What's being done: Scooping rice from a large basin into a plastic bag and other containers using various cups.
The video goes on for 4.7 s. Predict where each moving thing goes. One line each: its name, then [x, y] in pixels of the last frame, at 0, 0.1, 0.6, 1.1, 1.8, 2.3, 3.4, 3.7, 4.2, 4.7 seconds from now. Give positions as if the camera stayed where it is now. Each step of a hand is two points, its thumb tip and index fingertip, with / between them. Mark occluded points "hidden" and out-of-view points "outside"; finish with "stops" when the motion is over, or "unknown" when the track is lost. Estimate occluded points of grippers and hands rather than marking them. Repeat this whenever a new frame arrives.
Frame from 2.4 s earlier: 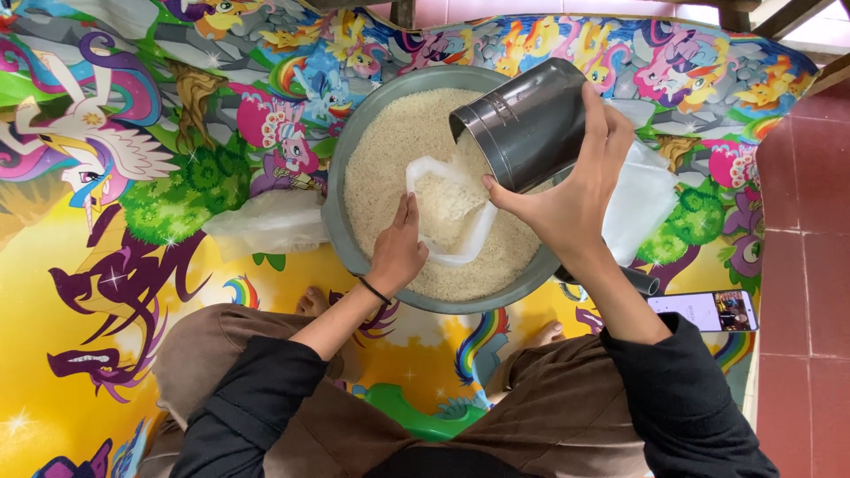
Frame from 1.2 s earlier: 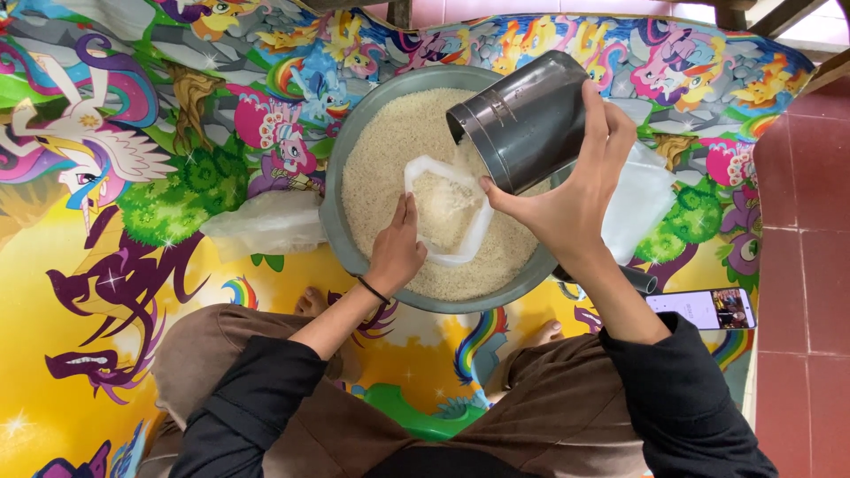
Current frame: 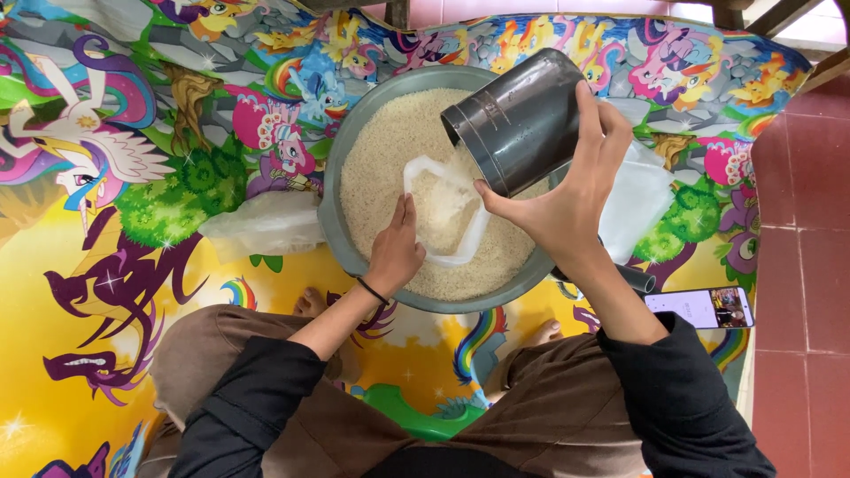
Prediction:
right hand: [480, 173]/[578, 88] [479, 175]/[578, 88] [479, 174]/[579, 88] [480, 174]/[581, 88] [479, 174]/[581, 89] [475, 176]/[579, 89] [470, 177]/[576, 92] [469, 178]/[575, 94] [467, 179]/[572, 93] [465, 182]/[560, 97]

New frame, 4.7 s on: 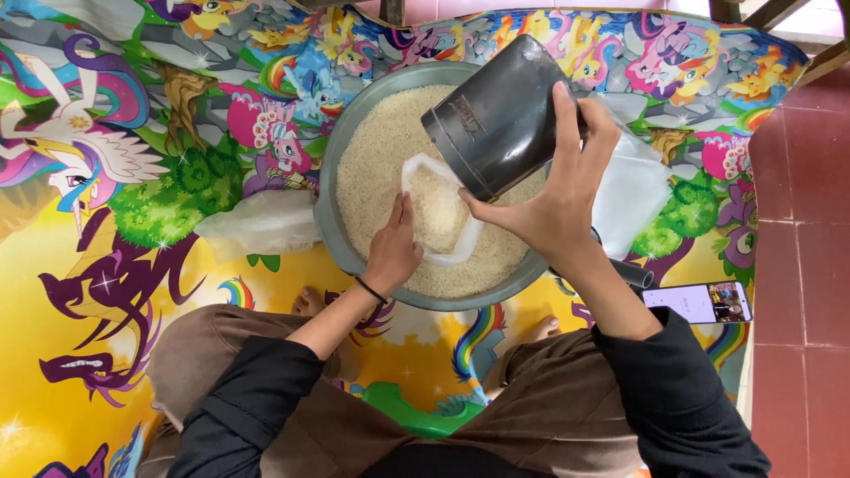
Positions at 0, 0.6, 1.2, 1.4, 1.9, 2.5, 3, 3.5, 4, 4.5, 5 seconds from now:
dark metal measuring cup: [498, 117] [477, 133] [466, 149] [490, 136] [494, 160] [524, 181] [502, 170] stops
open plastic bag of rice: [440, 211] [437, 223] [436, 235] [438, 218] [436, 215] [441, 209] [438, 209] [431, 202] [432, 194] [418, 123] [443, 97]
left hand: [412, 245]/[404, 193] [413, 245]/[404, 194] [410, 242]/[405, 194] [412, 243]/[405, 194] [412, 241]/[405, 193] [408, 224]/[391, 178] [401, 217]/[397, 206] [366, 189]/[368, 206] [355, 183]/[354, 208] [330, 141]/[348, 132] [371, 86]/[390, 82]
right hand: [462, 180]/[556, 93] [453, 197]/[523, 112] [454, 208]/[496, 125] [472, 185]/[548, 88] [536, 145]/[546, 99] [539, 165]/[550, 191] [474, 204]/[483, 192] [485, 209]/[490, 215] [508, 185]/[508, 195] [512, 94]/[508, 94] [529, 84]/[521, 75]

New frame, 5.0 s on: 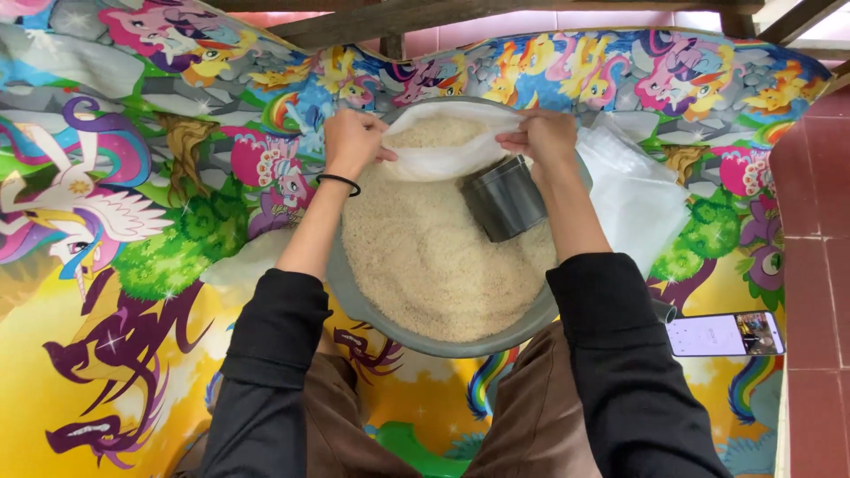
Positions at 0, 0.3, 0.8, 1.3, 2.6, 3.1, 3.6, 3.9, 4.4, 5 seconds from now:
dark metal measuring cup: [503, 199] [503, 199] [503, 199] [493, 215] [538, 235] [456, 243] [459, 246] [412, 229] [359, 233] [389, 239]
open plastic bag of rice: [442, 142] [444, 154] [455, 140] [455, 147] [459, 156] [462, 155] [444, 159] stops
dark grey pipe: [661, 311] [661, 311] [661, 311] [661, 311] [661, 311] [661, 311] [661, 311] [661, 311] [603, 300] [700, 293]
left hand: [371, 132]/[390, 127] [394, 132]/[398, 132] [424, 161]/[411, 127] [421, 191]/[425, 138] [443, 147]/[444, 138] [438, 169]/[450, 146] [434, 231]/[428, 239] [386, 210]/[376, 215] [330, 226]/[321, 229] [359, 230]/[351, 232]
right hand: [528, 124]/[520, 113] [523, 149]/[513, 139] [496, 138]/[515, 122] [496, 208]/[500, 182] [550, 244]/[549, 230] [495, 267]/[484, 255] [517, 217]/[514, 212] [599, 222]/[600, 221] [613, 320]/[626, 299] [728, 299]/[728, 296]

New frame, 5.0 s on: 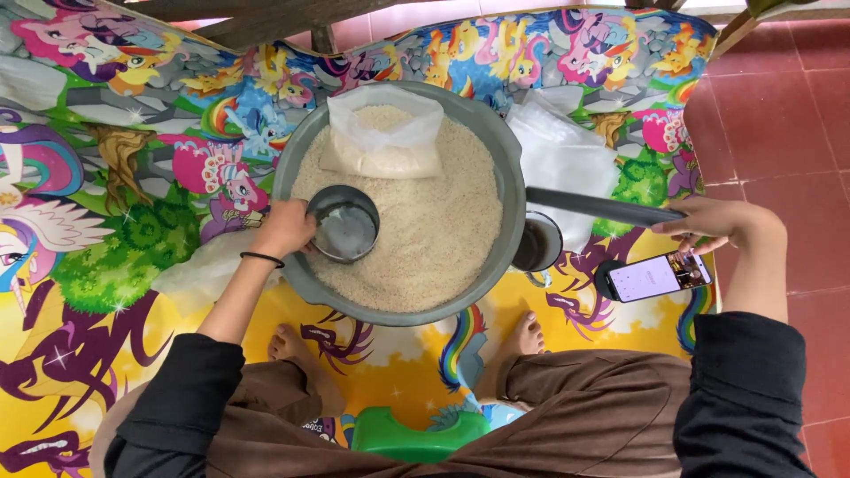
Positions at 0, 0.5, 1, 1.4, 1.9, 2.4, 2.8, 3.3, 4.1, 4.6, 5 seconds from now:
dark metal measuring cup: [341, 223] [349, 230] [345, 224] [353, 222] [373, 223] [404, 217] [424, 211] [318, 236] [378, 252] [395, 239] [336, 216]
dark grey pipe: [600, 207] [555, 183] [547, 186] [556, 206] stops
green and white enamel mug: [535, 242] [535, 242] [535, 242] [535, 242] [523, 236] [555, 204] [597, 182] [554, 216] [513, 217] [494, 221] [485, 221]
left hand: [308, 218]/[302, 222] [319, 224]/[313, 232] [311, 212]/[306, 220] [319, 214]/[314, 218] [340, 224]/[331, 220] [373, 224]/[366, 217] [403, 228]/[404, 223] [290, 247]/[289, 245] [361, 260]/[360, 265] [366, 256]/[352, 245] [297, 226]/[286, 206]
right hand: [659, 230]/[661, 228] [575, 218]/[586, 213] [557, 248]/[570, 231] [568, 227]/[568, 240] [533, 261]/[541, 261] [579, 207]/[581, 222] [625, 172]/[628, 191] [572, 171]/[574, 195] [549, 177]/[555, 201] [501, 195]/[524, 199] [488, 219]/[493, 226]

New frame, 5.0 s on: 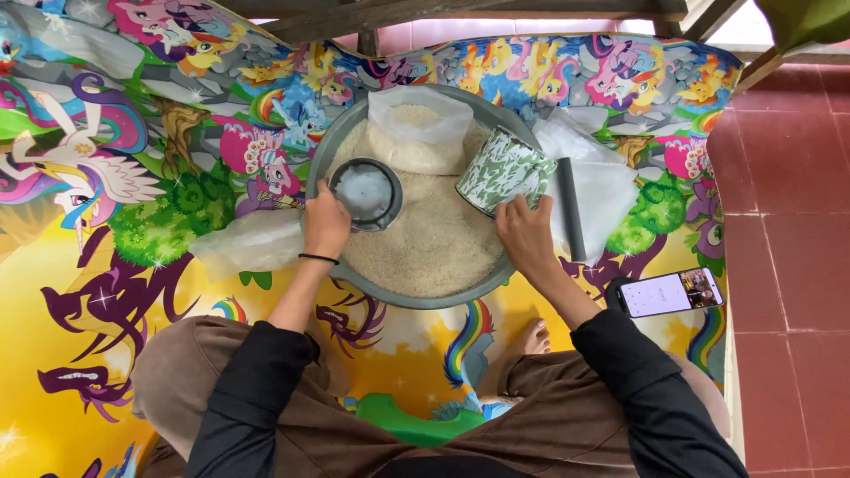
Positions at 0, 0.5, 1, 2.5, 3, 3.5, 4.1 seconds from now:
dark metal measuring cup: [365, 195] [365, 208] [389, 228] [367, 208] [365, 213] [384, 214] [424, 219]
green and white enamel mug: [505, 174] [500, 177] [487, 200] [469, 206] [469, 211] [483, 201] [496, 166]
left hand: [331, 199]/[323, 181] [333, 206]/[328, 188] [357, 227]/[352, 212] [332, 211]/[323, 199] [345, 220]/[335, 209] [364, 218]/[354, 206] [403, 222]/[394, 209]
right hand: [504, 210]/[508, 216] [497, 212]/[492, 225] [465, 226]/[478, 235] [487, 216]/[513, 212] [491, 221]/[502, 225] [503, 219]/[507, 223] [526, 184]/[527, 187]

